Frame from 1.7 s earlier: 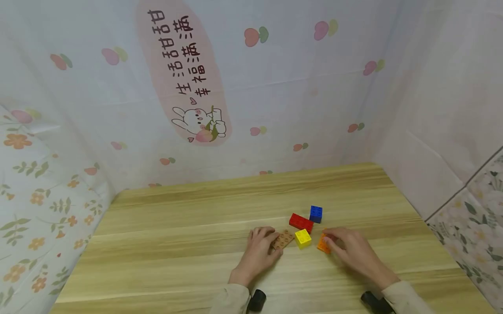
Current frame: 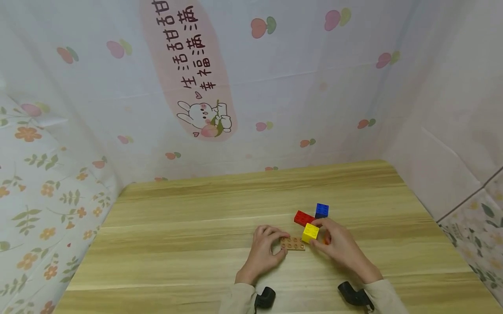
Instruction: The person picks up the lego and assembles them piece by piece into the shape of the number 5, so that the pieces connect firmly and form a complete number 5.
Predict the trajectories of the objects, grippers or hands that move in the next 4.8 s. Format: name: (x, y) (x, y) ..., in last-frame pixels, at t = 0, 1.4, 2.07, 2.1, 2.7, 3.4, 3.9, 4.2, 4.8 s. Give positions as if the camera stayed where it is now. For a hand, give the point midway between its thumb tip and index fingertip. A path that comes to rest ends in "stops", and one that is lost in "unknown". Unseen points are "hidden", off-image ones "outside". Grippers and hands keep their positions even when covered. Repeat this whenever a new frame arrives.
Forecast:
yellow square lego brick: (310, 233) (298, 240) stops
right hand: (314, 236) (300, 241) (300, 240) (300, 240) (302, 239) stops

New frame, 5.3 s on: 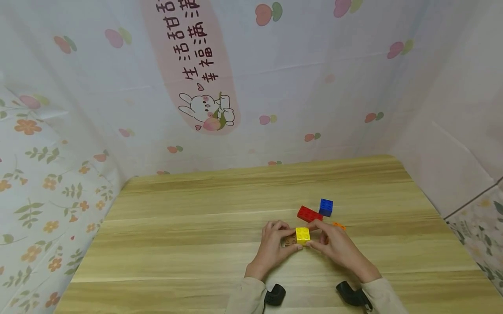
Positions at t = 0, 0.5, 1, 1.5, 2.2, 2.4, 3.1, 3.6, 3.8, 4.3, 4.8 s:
red long lego brick: (310, 215) (310, 215) (310, 215) (310, 215) (310, 215) (310, 215) (310, 216) (309, 217) (308, 213) (299, 219) (299, 229)
left hand: (303, 240) (303, 239) (303, 239) (302, 240) (304, 240) (305, 241) (305, 241) (307, 237) (302, 227) (289, 217) (292, 229)
right hand: (309, 238) (310, 238) (309, 238) (309, 239) (311, 239) (318, 232) (322, 222) (321, 221) (321, 219) (313, 223) (310, 230)

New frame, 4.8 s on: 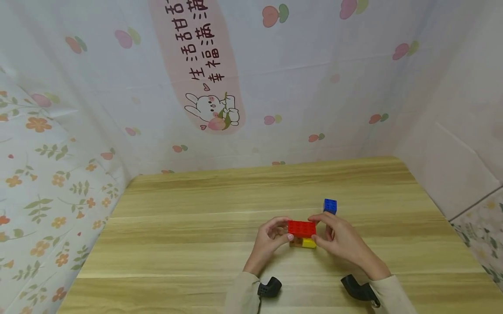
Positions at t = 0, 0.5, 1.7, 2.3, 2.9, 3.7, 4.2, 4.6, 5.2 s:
left hand: (296, 229) (295, 234) (298, 238) (299, 238) (300, 239) (302, 243) (301, 240) stops

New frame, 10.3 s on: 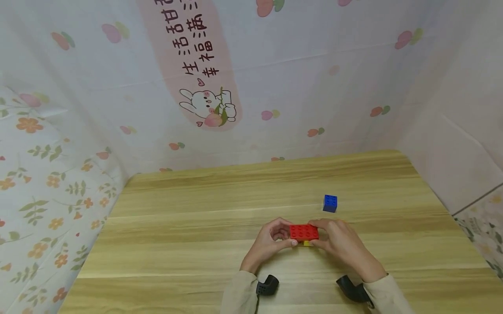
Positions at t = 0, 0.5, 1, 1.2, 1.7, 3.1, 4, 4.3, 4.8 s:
blue square lego brick: (330, 203) (330, 203) (330, 203) (330, 203) (330, 203) (330, 203) (335, 216) stops
right hand: (313, 234) (313, 234) (313, 235) (313, 235) (313, 235) (332, 207) (337, 216) stops

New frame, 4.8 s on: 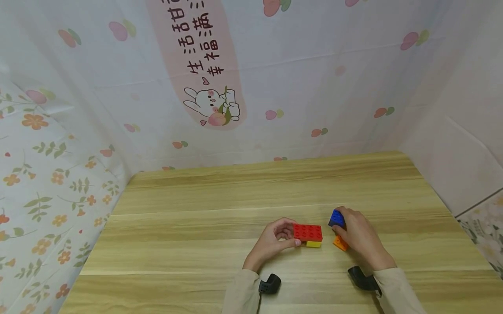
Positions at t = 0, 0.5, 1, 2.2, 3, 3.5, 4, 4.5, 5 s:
blue square lego brick: (337, 219) (338, 217) (333, 211) (310, 220) (302, 225) stops
right hand: (338, 220) (340, 218) (335, 212) (312, 222) (303, 228) stops

